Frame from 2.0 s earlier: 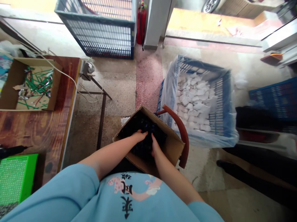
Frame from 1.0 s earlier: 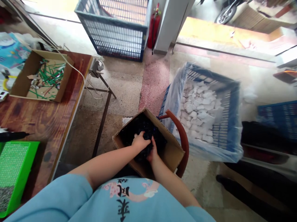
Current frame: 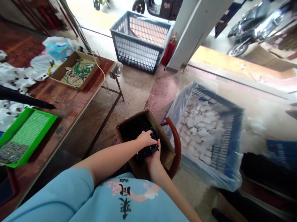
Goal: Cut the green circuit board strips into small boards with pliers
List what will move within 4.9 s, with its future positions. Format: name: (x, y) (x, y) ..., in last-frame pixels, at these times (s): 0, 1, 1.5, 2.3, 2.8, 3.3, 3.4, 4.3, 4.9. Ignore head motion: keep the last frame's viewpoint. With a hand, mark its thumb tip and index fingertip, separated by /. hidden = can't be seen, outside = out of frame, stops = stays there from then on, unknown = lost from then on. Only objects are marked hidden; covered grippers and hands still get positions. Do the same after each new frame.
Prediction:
handful of dark blue plastic parts: (148, 148) (38, 164) outside outside outside outside outside outside outside

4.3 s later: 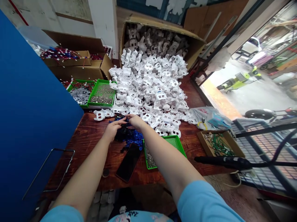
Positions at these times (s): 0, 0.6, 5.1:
left hand: (121, 127)/(127, 122) (121, 126)/(122, 113) outside
right hand: (129, 123)/(124, 116) (133, 127)/(129, 124) outside

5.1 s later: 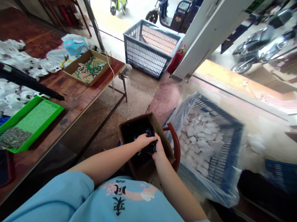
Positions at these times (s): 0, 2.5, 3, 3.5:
handful of dark blue plastic parts: (148, 144) outside outside outside
left hand: (157, 138)/(153, 139) outside outside outside
right hand: (156, 136)/(150, 137) outside outside outside

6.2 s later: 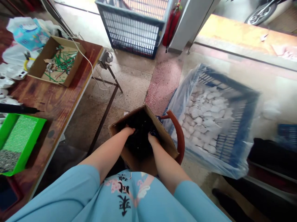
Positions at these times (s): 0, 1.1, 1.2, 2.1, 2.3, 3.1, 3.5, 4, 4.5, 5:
handful of dark blue plastic parts: hidden (144, 147) (144, 148) (142, 140) (143, 141) (151, 148) (152, 149) (155, 150) (145, 143) outside
right hand: (148, 133)/(150, 136) (146, 134)/(144, 140) (146, 134)/(144, 140) (144, 132)/(136, 135) (147, 132)/(139, 133) (159, 138)/(151, 132) (161, 140)/(152, 132) unknown

